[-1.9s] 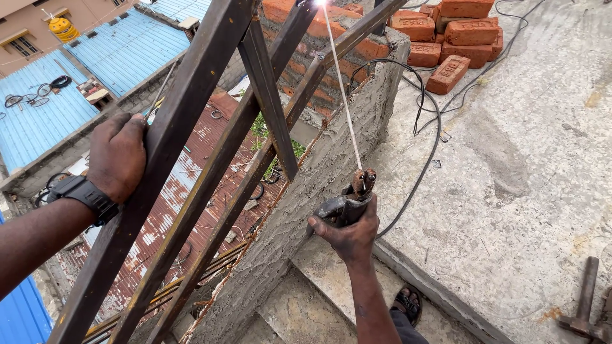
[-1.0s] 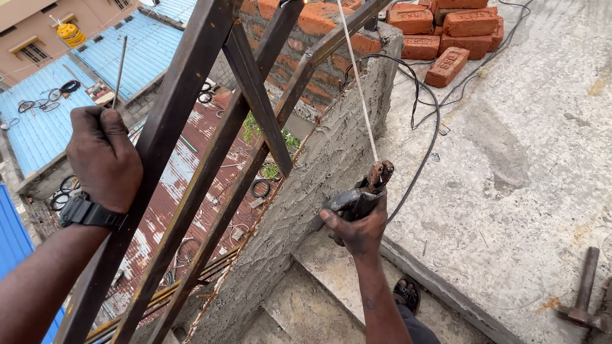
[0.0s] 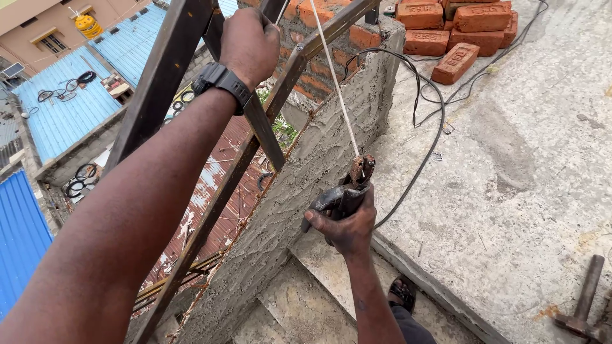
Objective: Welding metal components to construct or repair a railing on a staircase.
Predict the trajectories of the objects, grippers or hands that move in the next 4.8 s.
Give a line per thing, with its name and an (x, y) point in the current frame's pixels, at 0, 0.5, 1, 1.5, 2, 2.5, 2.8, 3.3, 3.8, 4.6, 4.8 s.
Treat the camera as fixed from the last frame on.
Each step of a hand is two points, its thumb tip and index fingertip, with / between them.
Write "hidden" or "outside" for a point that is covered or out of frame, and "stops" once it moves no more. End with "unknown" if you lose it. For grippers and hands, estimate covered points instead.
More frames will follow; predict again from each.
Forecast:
black electrode holder with welding electrode: (354, 188) (345, 183) (346, 184) (349, 183) (347, 183) (348, 182) (354, 184) (360, 196) (360, 207) (353, 208) (352, 208)
thin metal filler rod: (282, 11) (283, 11) (284, 11) (281, 10) (281, 10) (284, 15) (244, 20) (121, 51) (145, 62) (135, 68) (138, 69)
left hand: (273, 26)/(270, 33) (272, 24)/(269, 33) (272, 24)/(268, 35) (268, 28)/(269, 44) (269, 30)/(270, 46) (270, 39)/(276, 49) (225, 44)/(221, 49) (113, 81)/(104, 81) (127, 87)/(117, 92) stops
right hand: (312, 214)/(348, 175) (304, 209)/(341, 172) (303, 210)/(340, 174) (308, 207)/(342, 173) (306, 209)/(341, 175) (307, 208)/(342, 174) (312, 209)/(346, 175) (321, 218)/(355, 190) (323, 227)/(355, 203) (317, 228)/(346, 202) (316, 228)/(346, 202)

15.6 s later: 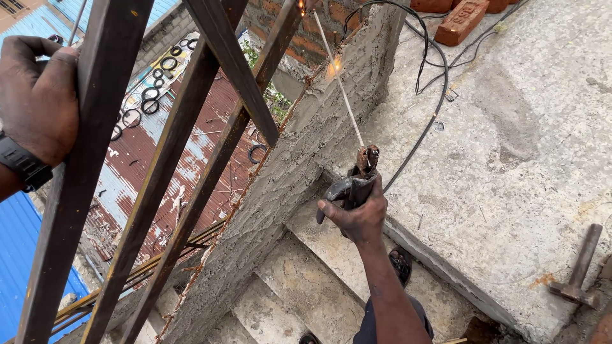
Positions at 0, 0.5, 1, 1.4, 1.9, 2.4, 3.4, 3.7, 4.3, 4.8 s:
thin metal filler rod: (77, 22) (83, 23) (69, 18) (126, 110) (308, 34) (302, 33) (322, 51) (329, 61) (320, 50) (315, 61)
left hand: (62, 58)/(54, 57) (66, 64)/(59, 60) (57, 58)/(54, 60) (131, 157)/(129, 151) (305, 59)/(309, 64) (301, 53)/(309, 62) (324, 60)/(325, 58) (328, 58)/(330, 58) (326, 58)/(331, 62) (315, 63)/(319, 67)
right hand: (322, 204)/(354, 177) (320, 206)/(352, 176) (321, 203)/(356, 173) (326, 199)/(357, 172) (332, 199)/(363, 173) stops

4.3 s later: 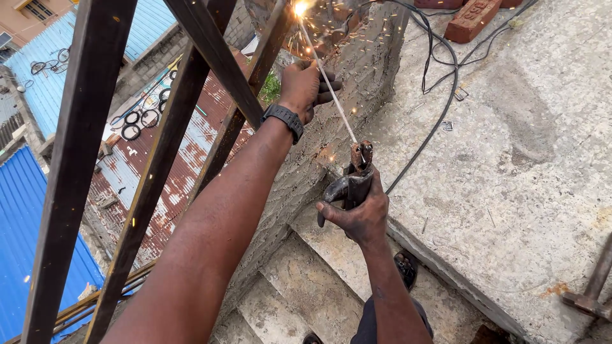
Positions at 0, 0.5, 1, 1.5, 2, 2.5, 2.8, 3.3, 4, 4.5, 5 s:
black electrode holder with welding electrode: (359, 177) (359, 177) (357, 179) (357, 178) (359, 186) (375, 175) (385, 165) (364, 171) (428, 169) (364, 161) (334, 165)
thin metal filler rod: (312, 53) (307, 64) (305, 66) (296, 46) (295, 51) (296, 57) (296, 60) (293, 65) (291, 59) (287, 47) (293, 48)
left hand: (318, 61)/(323, 65) (307, 65)/(312, 70) (304, 66)/(310, 72) (299, 70)/(300, 76) (295, 75)/(298, 81) (292, 89)/(296, 92) (291, 91)/(292, 94) (288, 98)/(290, 98) (281, 101)/(287, 100) (287, 86)/(292, 92) (292, 88)/(297, 92)
right hand: (320, 206)/(354, 170) (319, 204)/(353, 171) (317, 206)/(349, 173) (316, 205)/(351, 171) (394, 180)/(354, 162) (380, 174)/(377, 152) (361, 182)/(380, 155) (400, 156)/(365, 157) (460, 161)/(425, 149) (322, 182)/(366, 151) (288, 186)/(344, 143)

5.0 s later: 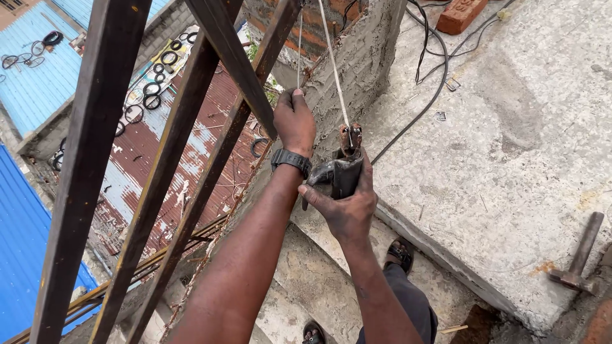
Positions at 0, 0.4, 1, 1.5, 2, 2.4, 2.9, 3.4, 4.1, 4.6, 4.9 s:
black electrode holder with welding electrode: (346, 168) (338, 170) (336, 171) (336, 171) (334, 172) (332, 171) (330, 170) (340, 170) stops
thin metal filler rod: (299, 50) (299, 51) (299, 53) (298, 53) (299, 51) (294, 52) (294, 55) (295, 53) (314, 55) (307, 52) (297, 54)
left hand: (298, 91)/(302, 94) (295, 91)/(301, 95) (296, 90)/(302, 95) (294, 91)/(300, 94) (295, 90)/(299, 94) (291, 92)/(295, 97) (290, 93)/(294, 98) (293, 90)/(293, 93) (323, 93)/(327, 93) (312, 93)/(314, 96) (293, 94)/(296, 100)
right hand: (301, 191)/(355, 146) (296, 193)/(353, 150) (293, 198)/(349, 150) (292, 195)/(348, 151) (290, 195)/(344, 150) (289, 195)/(344, 153) (286, 197)/(343, 152) (296, 192)/(345, 151) (294, 193)/(339, 152) (293, 193)/(342, 153) (292, 194)/(335, 155)

